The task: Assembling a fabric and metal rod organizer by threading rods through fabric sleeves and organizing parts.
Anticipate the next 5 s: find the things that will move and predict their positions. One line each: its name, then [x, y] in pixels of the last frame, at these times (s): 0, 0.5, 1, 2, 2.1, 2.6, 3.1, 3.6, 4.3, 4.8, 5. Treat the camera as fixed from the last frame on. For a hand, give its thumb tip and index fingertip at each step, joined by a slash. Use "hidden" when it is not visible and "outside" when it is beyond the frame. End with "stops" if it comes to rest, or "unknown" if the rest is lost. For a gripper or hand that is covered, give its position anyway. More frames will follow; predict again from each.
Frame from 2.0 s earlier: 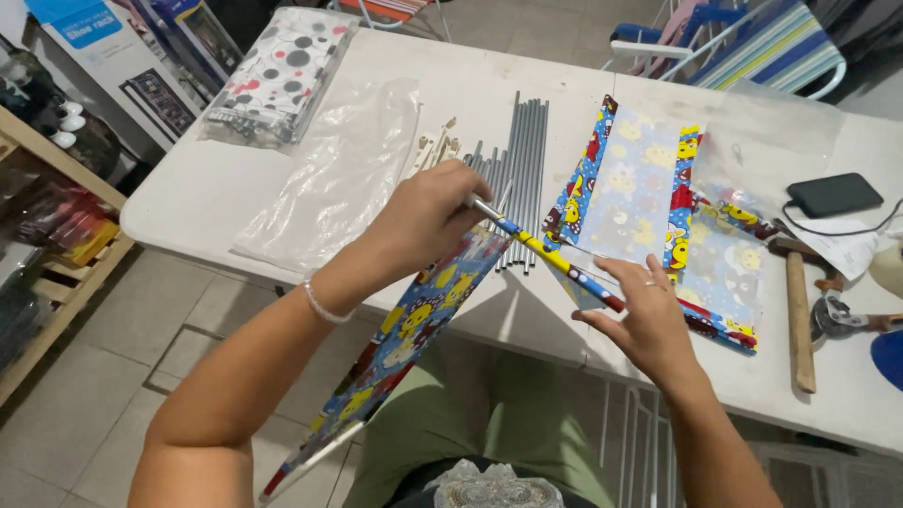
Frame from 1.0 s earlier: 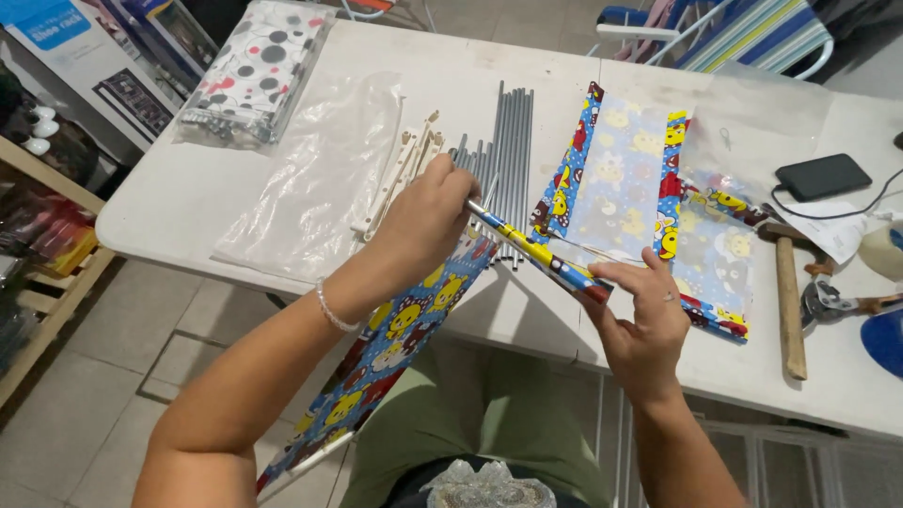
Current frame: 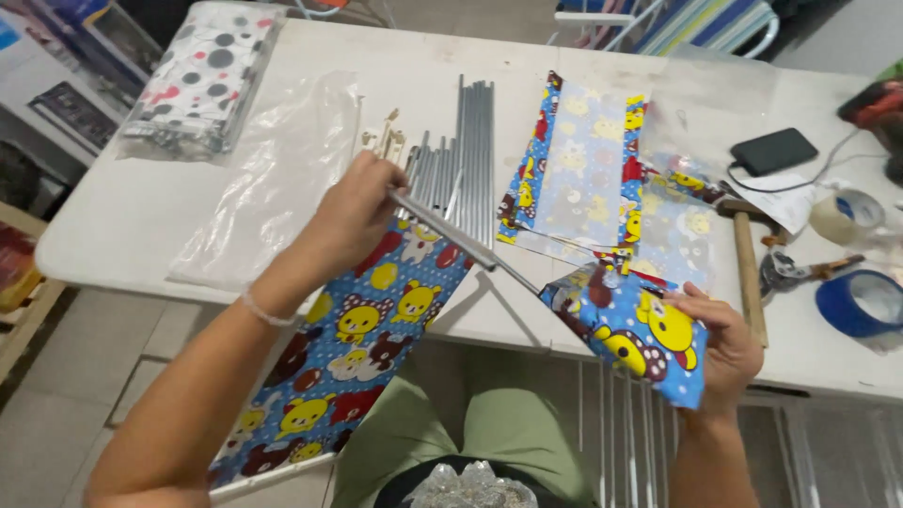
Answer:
small cartoon-print fabric sleeve: [628, 327] [710, 355] [716, 273] [690, 256] stops
long cartoon-print fabric shelf panel: [346, 346] [347, 327] [360, 322] [349, 313] [346, 320] [297, 267] [299, 221] [300, 189] [367, 250] [320, 249] [315, 266]
short metal rod: [519, 277] [520, 263] [529, 269] [525, 267] [533, 274] [490, 214] [411, 275] [453, 302] [508, 337] [498, 372] [504, 398]
short metal rod: [444, 230] [424, 234] [412, 251] [402, 256] [405, 263] [308, 369] outside [332, 388] [427, 392] [436, 379] [440, 402]
cream plastic side bracket: hidden [427, 211] [430, 212] [426, 210] [432, 211] [337, 179] [206, 340] [388, 299] [419, 386] [420, 427] [421, 457]
cream plastic side bracket: [275, 477] [326, 446] [321, 432] [289, 424] [286, 419] [200, 407] [213, 206] [223, 57] [306, 126] [250, 119] [246, 152]
left hand: [395, 202]/[399, 198] [370, 194]/[383, 186] [373, 195]/[379, 190] [370, 190]/[373, 188] [376, 188]/[379, 186] [244, 205]/[234, 187] [130, 371]/[187, 384] [298, 364]/[317, 361] [390, 437]/[376, 431] [451, 419]/[417, 403] [452, 453]/[418, 431]
right hand: [660, 328]/[683, 304] [798, 350]/[772, 337] [730, 230]/[731, 230] [634, 188]/[634, 178] [598, 214]/[583, 214] [496, 212]/[473, 227] [408, 276]/[377, 253] [487, 251]/[454, 242] [471, 371]/[467, 360] [441, 416]/[462, 406] [442, 449]/[468, 435]

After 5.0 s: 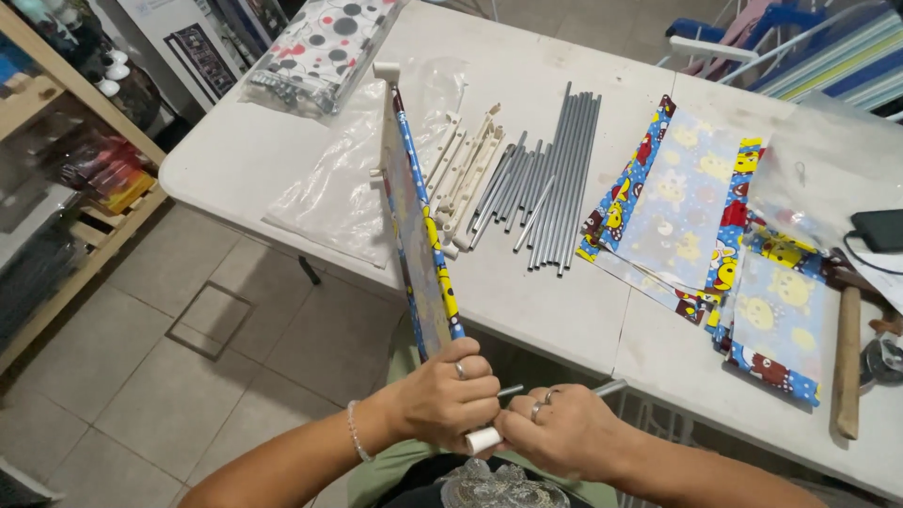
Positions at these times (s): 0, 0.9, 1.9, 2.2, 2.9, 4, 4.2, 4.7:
long cartoon-print fabric shelf panel: [418, 233] [407, 272] [296, 273] [295, 246] [311, 242] [353, 202] [340, 207] [414, 187]
short metal rod: [571, 404] [581, 431] [644, 351] [532, 228] [530, 215] stops
short metal rod: [508, 391] [513, 421] [478, 422] [476, 384] [489, 365] [490, 346] [481, 337] [482, 332]
cream plastic side bracket: [480, 437] [494, 485] [413, 484] [408, 469] [414, 441] [347, 332] [349, 323] [413, 452]
cream plastic side bracket: [385, 113] [357, 144] [197, 146] [156, 59] [184, 58] [332, 74] [307, 87] [295, 49]
left hand: [513, 441]/[480, 412] [532, 491]/[481, 464] [420, 493]/[394, 470] [404, 505]/[394, 456] [407, 479]/[400, 430] [390, 328]/[413, 311] [374, 320]/[417, 312] [419, 312]/[428, 336]
right hand: [495, 436]/[521, 430] [518, 468]/[540, 469] [564, 367]/[583, 365] [525, 252]/[516, 262] [500, 282]/[498, 267] [437, 353]/[441, 352] [428, 359]/[449, 350] [431, 365]/[462, 373]

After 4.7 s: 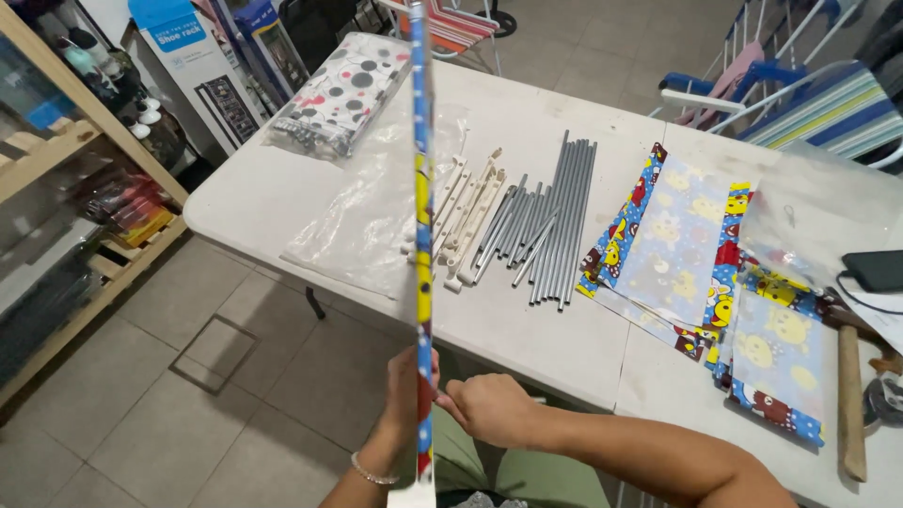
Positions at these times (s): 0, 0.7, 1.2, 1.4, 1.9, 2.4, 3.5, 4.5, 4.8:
long cartoon-print fabric shelf panel: [423, 226] [347, 202] [430, 218] [357, 205] [376, 210] [319, 191] [418, 269] [561, 426] [587, 408]
short metal rod: [487, 368] [487, 360] [491, 363] [493, 365] [493, 380] [516, 360] hidden [510, 227] [510, 227]
cream plastic side bracket: [416, 491] [376, 372] [423, 482] [379, 406] [392, 414] [355, 371] [277, 425] [368, 480] [343, 423]
cream plastic side bracket: [320, 102] [304, 36] hidden hidden hidden hidden [540, 125] [781, 337] [835, 378]
left hand: [425, 347]/[433, 371] [373, 344]/[425, 338] [424, 322]/[430, 361] [371, 349]/[414, 332] [382, 356]/[430, 345] [344, 312]/[389, 298] [370, 443]/[396, 466] [327, 362]/[373, 373] [250, 416]/[360, 396]
right hand: [436, 400]/[466, 409] [450, 372]/[461, 367] [440, 380]/[478, 395] [442, 385]/[470, 372] [441, 383]/[472, 390] [480, 367]/[504, 368] [570, 218]/[571, 209] [834, 351]/[774, 336] outside/[857, 378]

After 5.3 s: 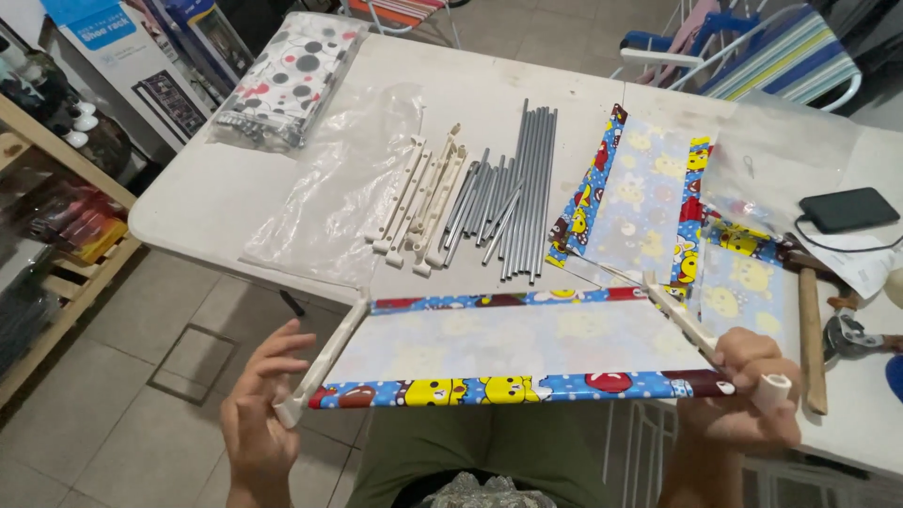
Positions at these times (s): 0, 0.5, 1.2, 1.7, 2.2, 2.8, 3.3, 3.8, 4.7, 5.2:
long cartoon-print fabric shelf panel: [515, 347] [486, 303] [414, 326] [441, 326] [508, 346] [507, 386] [513, 392] [513, 395] [481, 335] [513, 272]
cream plastic side bracket: [325, 360] [320, 323] [250, 276] [266, 285] [329, 312] [336, 375] [345, 387] [347, 398] [309, 378] [331, 264]
cream plastic side bracket: [698, 336] [659, 298] [586, 353] [613, 346] [677, 391] [673, 415] [681, 420] [680, 407] [655, 291] [684, 273]
left hand: [241, 395]/[308, 375] [310, 355]/[332, 356] [248, 331]/[256, 353] [269, 339]/[277, 345] [328, 337]/[345, 321] [318, 299]/[322, 339] [330, 301]/[339, 332] [339, 304]/[343, 331] [267, 279]/[278, 307] [345, 341]/[363, 348]
right hand: [786, 403]/[743, 389] [665, 380]/[679, 303] [548, 444]/[550, 436] [573, 437]/[580, 447] [736, 315]/[716, 322] [724, 339]/[705, 354] [731, 331]/[706, 347] [727, 358]/[707, 359] [646, 351]/[635, 370] [659, 337]/[649, 362]

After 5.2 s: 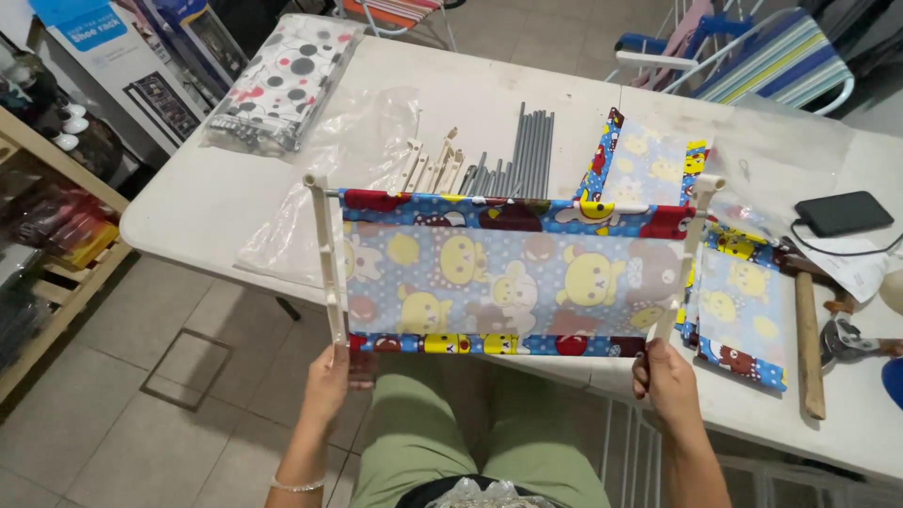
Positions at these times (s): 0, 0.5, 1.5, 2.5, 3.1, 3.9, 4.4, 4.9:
long cartoon-print fabric shelf panel: [511, 275] [500, 282] [483, 281] [382, 230] [372, 256] [374, 253] [456, 228] [501, 251]
cream plastic side bracket: [327, 268] [321, 269] [315, 272] [258, 143] [256, 168] [191, 161] [272, 162] [341, 213]
cream plastic side bracket: [681, 275] [660, 278] [641, 269] [558, 294] [524, 305] [556, 350] [666, 293] [693, 272]
left hand: [342, 345]/[360, 352] [337, 337]/[341, 360] [329, 341]/[332, 364] [382, 322]/[411, 283] [372, 319]/[408, 285] [371, 317]/[417, 281] [371, 298]/[427, 303] [329, 291]/[367, 311]
right hand: [657, 339]/[647, 365] [638, 335]/[628, 365] [627, 330]/[616, 361] [525, 340]/[507, 357] [506, 347]/[502, 375] [511, 372]/[508, 375] [590, 343]/[583, 343] [647, 332]/[634, 346]

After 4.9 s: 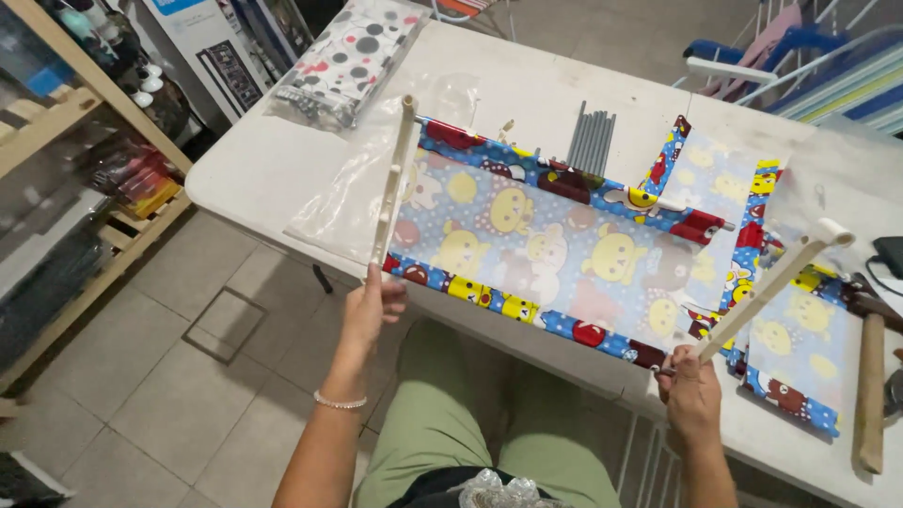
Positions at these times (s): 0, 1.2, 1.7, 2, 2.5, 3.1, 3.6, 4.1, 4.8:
long cartoon-print fabric shelf panel: [547, 247] [385, 189] [358, 183] [419, 193] [491, 281] [634, 285] [806, 195] [713, 212] [716, 208]
cream plastic side bracket: [392, 190] [198, 206] [223, 290] [273, 280] [330, 258] [234, 272] [186, 326] [296, 310] [383, 257]
cream plastic side bracket: [759, 294] [848, 297] [490, 233] [482, 220] [466, 194] stops
long metal rod: hidden [365, 97] [374, 112] [378, 121] [488, 210] [379, 218] [279, 184] [407, 191] [554, 169]
long metal rod: hidden [420, 262] [430, 240] [483, 258] [497, 354] [410, 356] [380, 315] [479, 338] [584, 332]
left hand: [372, 265]/[405, 290] [236, 250]/[259, 279] [253, 309]/[288, 317] [300, 306]/[330, 314] [348, 306]/[357, 323] [253, 316]/[270, 339] [212, 349]/[254, 376] [309, 332]/[329, 355] [399, 298]/[418, 332]
right hand: [690, 351]/[673, 362] [789, 363]/[770, 368] [495, 248]/[490, 242] [519, 217]/[506, 217] [668, 289]/[652, 282] [790, 255]/[785, 252] [902, 268]/[892, 260] [736, 279]/[764, 296] [539, 338]/[547, 320]

